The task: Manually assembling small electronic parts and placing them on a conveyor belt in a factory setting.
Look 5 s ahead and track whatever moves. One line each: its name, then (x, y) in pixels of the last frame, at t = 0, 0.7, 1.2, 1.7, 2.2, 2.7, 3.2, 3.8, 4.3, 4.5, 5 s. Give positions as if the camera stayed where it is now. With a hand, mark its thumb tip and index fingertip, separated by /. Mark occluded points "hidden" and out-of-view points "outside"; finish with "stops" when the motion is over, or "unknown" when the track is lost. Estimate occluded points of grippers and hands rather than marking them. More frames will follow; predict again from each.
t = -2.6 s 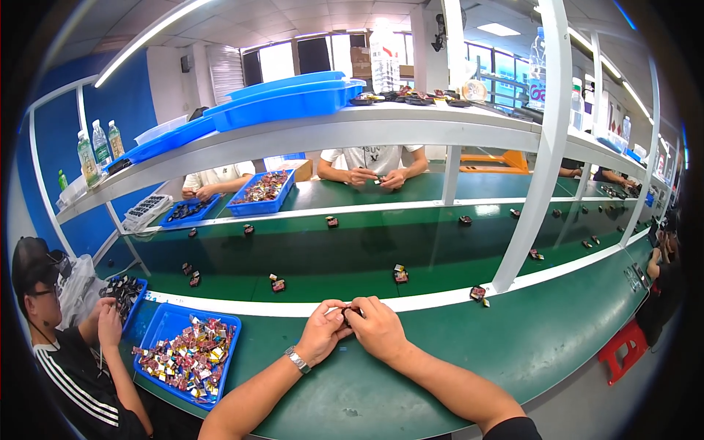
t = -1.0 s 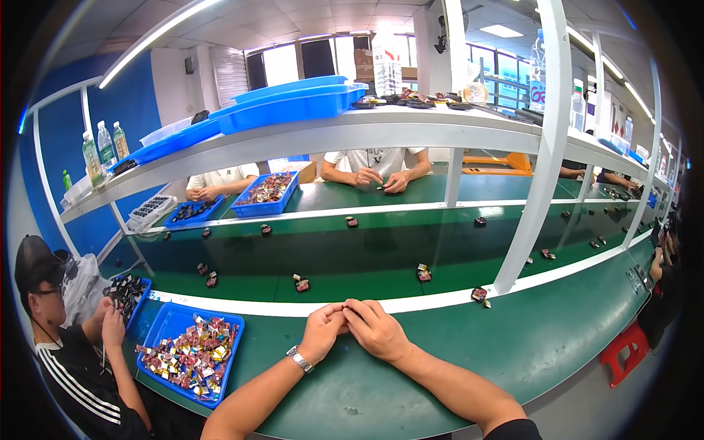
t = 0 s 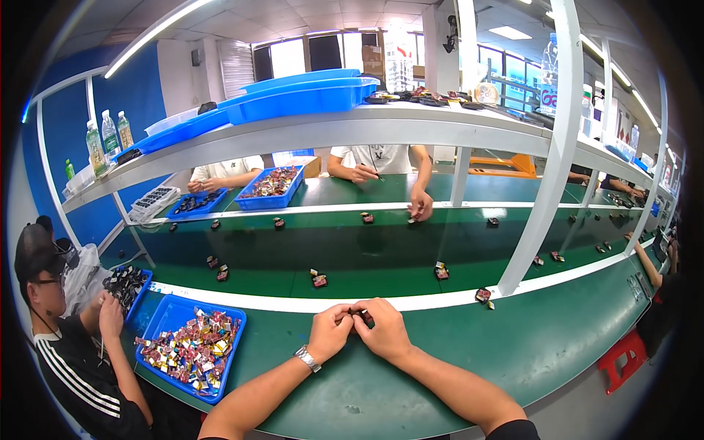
small black casing with red circuit board: (357, 316) (356, 311) (412, 271) stops
small black casing with red circuit board: (441, 272) (441, 272) (431, 256) (431, 270) (344, 317) (350, 316) (353, 319) (364, 319) (364, 316) (361, 314) (373, 311)
left hand: (348, 317)/(355, 308) (346, 312)/(351, 302) (346, 314)/(350, 308) (345, 310)/(350, 306) (354, 313)/(364, 302) (359, 318)/(367, 306) (363, 327)/(370, 310) (359, 320)/(365, 311) (358, 318)/(363, 311) stops
right hand: (358, 315)/(358, 306) (355, 309)/(355, 300) (422, 264)/(432, 258) (425, 281)/(431, 260) (373, 320)/(373, 301) (372, 324)/(369, 316) (370, 326)/(368, 322) (367, 328)/(366, 323) (365, 327)/(362, 320) stops

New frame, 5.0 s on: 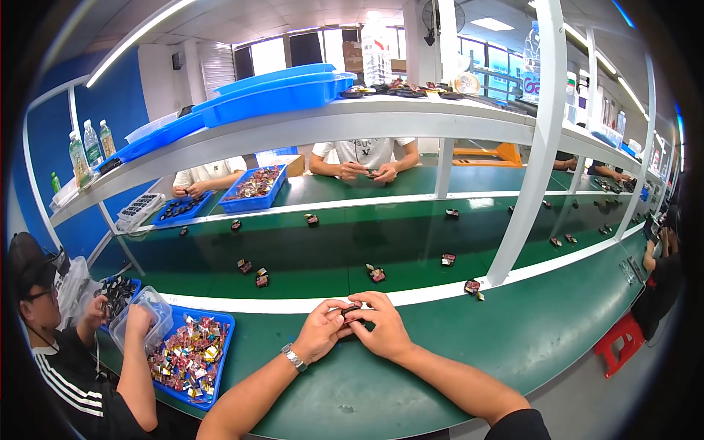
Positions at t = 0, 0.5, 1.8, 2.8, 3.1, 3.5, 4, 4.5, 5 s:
small black casing with red circuit board: (351, 313) (349, 315) (338, 318) (344, 317) (349, 315) (347, 307) (368, 275) stops
small black casing with red circuit board: (376, 274) (376, 274) (376, 274) (376, 274) (376, 274) (376, 274) (423, 264) (329, 315) (322, 319)
left hand: (343, 315)/(347, 305) (343, 314)/(347, 303) (345, 314)/(348, 305) (345, 315)/(347, 305) (345, 317)/(347, 306) (341, 308)/(342, 294) (334, 307)/(338, 297) (328, 303)/(344, 307) (341, 315)/(350, 303)
right hand: (353, 323)/(349, 316) (356, 319)/(351, 310) (358, 319)/(357, 314) (355, 320)/(352, 310) (354, 321)/(354, 313) (350, 312)/(350, 298) (415, 270)/(430, 257) (359, 321)/(353, 288) (357, 325)/(351, 313)

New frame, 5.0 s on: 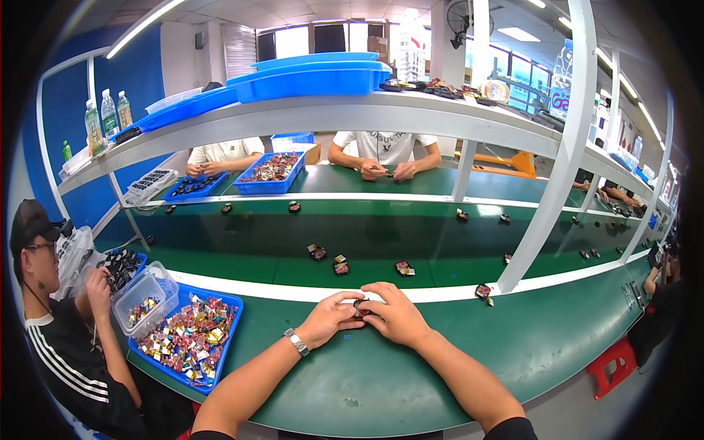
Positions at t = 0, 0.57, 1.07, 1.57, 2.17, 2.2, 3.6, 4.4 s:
small black casing with red circuit board: (361, 308) (369, 309) (375, 308) (377, 306) (377, 302) (378, 303) (364, 303) (363, 305)

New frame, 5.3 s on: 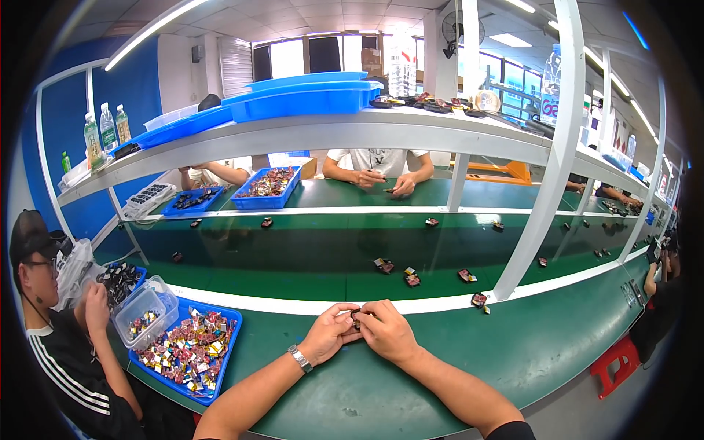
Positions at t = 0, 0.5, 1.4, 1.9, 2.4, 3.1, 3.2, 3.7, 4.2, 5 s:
small black casing with red circuit board: (356, 317) (358, 316) (347, 281) (364, 284) stops
small black casing with red circuit board: (411, 279) (411, 279) (444, 275) (449, 268) (413, 285) (354, 319) (354, 316) (356, 317) (356, 319) (367, 315)
small black casing with red circuit board: (385, 266) (385, 266) (385, 266) (404, 262) (370, 357) (368, 368) stops
left hand: (353, 319)/(357, 309) (353, 319)/(357, 308) (327, 273)/(326, 266) (405, 269)/(399, 253) (372, 364)/(376, 344) (352, 311)/(360, 298) (352, 312)/(361, 301) (354, 318)/(361, 307) (358, 325)/(364, 307) (352, 318)/(359, 307)
right hand: (363, 322)/(361, 315) (362, 321)/(359, 317) (422, 283)/(435, 269) (418, 276)/(432, 264) (389, 296)/(395, 268) (371, 325)/(364, 304) (368, 325)/(362, 315) (369, 328)/(369, 321) (367, 325)/(368, 322) (362, 324)/(360, 318)

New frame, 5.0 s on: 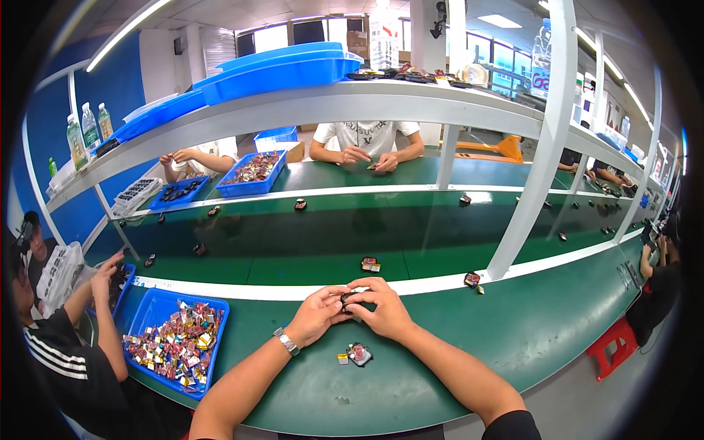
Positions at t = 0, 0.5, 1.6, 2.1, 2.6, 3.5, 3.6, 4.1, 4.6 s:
small black casing with red circuit board: (349, 300) (348, 298) (347, 296) (347, 298) (346, 299) (346, 301) (347, 301) (349, 302) (362, 275)
left hand: (341, 302)/(348, 291) (341, 304)/(347, 293) (339, 303)/(345, 290) (339, 302)/(343, 290) (340, 302)/(345, 291) (343, 304)/(347, 292) (343, 303)/(347, 293) (342, 299)/(345, 293) (333, 292)/(333, 281)
right hand: (351, 308)/(349, 302) (349, 311)/(345, 302) (351, 308)/(346, 302) (349, 311)/(343, 302) (354, 309)/(350, 300) (352, 306)/(351, 300) (352, 305)/(351, 299) (353, 300)/(353, 292) (365, 270)/(369, 266)

